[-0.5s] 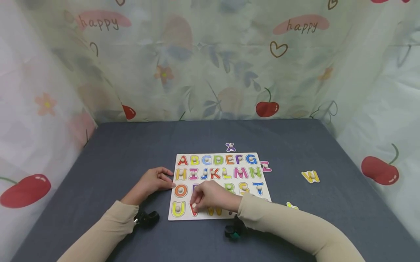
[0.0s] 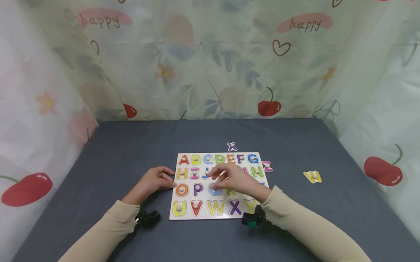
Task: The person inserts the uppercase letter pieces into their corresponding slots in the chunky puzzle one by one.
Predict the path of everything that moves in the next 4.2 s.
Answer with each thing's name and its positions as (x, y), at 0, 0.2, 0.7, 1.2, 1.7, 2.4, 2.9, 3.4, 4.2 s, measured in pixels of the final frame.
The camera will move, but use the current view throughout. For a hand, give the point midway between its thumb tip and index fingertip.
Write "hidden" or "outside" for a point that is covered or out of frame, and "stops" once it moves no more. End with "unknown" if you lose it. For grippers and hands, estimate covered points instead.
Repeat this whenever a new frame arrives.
orange-yellow letter W piece: (313, 177) (313, 177) (313, 177) (309, 175) (262, 170) (214, 207) stops
right hand: (212, 182) (242, 166) (307, 168) (304, 173) (262, 169) (216, 204) (214, 207) stops

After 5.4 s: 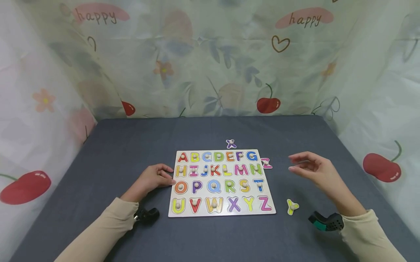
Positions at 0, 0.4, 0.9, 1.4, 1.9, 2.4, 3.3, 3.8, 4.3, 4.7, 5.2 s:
purple letter X piece: (231, 143) (231, 143) (231, 143) (231, 143) (230, 143) (228, 135) (233, 197) (232, 203) stops
right hand: (286, 162) (288, 162) (267, 151) (234, 138) (230, 143) (229, 136) (233, 196) (231, 201) (232, 202) (232, 202) (245, 188)

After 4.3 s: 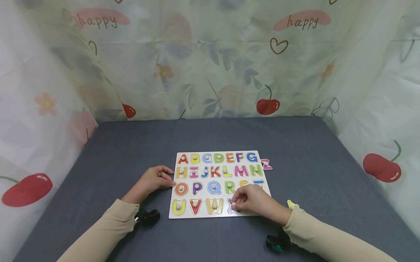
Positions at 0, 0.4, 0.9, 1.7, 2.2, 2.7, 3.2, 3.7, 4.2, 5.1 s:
yellow letter Y piece: (291, 204) (291, 204) (291, 204) (291, 204) (292, 208) (290, 207) (279, 192) (254, 194) (249, 205) (249, 205)
right hand: (232, 203) (233, 204) (246, 189) (287, 189) (289, 202) (287, 205) (277, 192) (253, 195) (248, 203) (248, 200)

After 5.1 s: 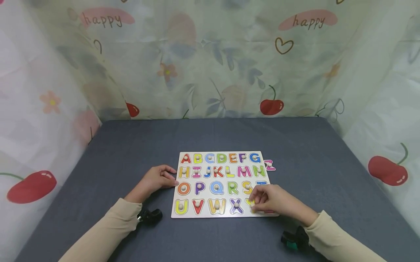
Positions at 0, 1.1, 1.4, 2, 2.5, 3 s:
pink letter Z piece: (269, 165) (269, 165) (269, 165) (272, 166) (268, 198) hidden
right hand: (250, 201) (265, 164) (265, 164) (268, 166) (264, 195) unknown

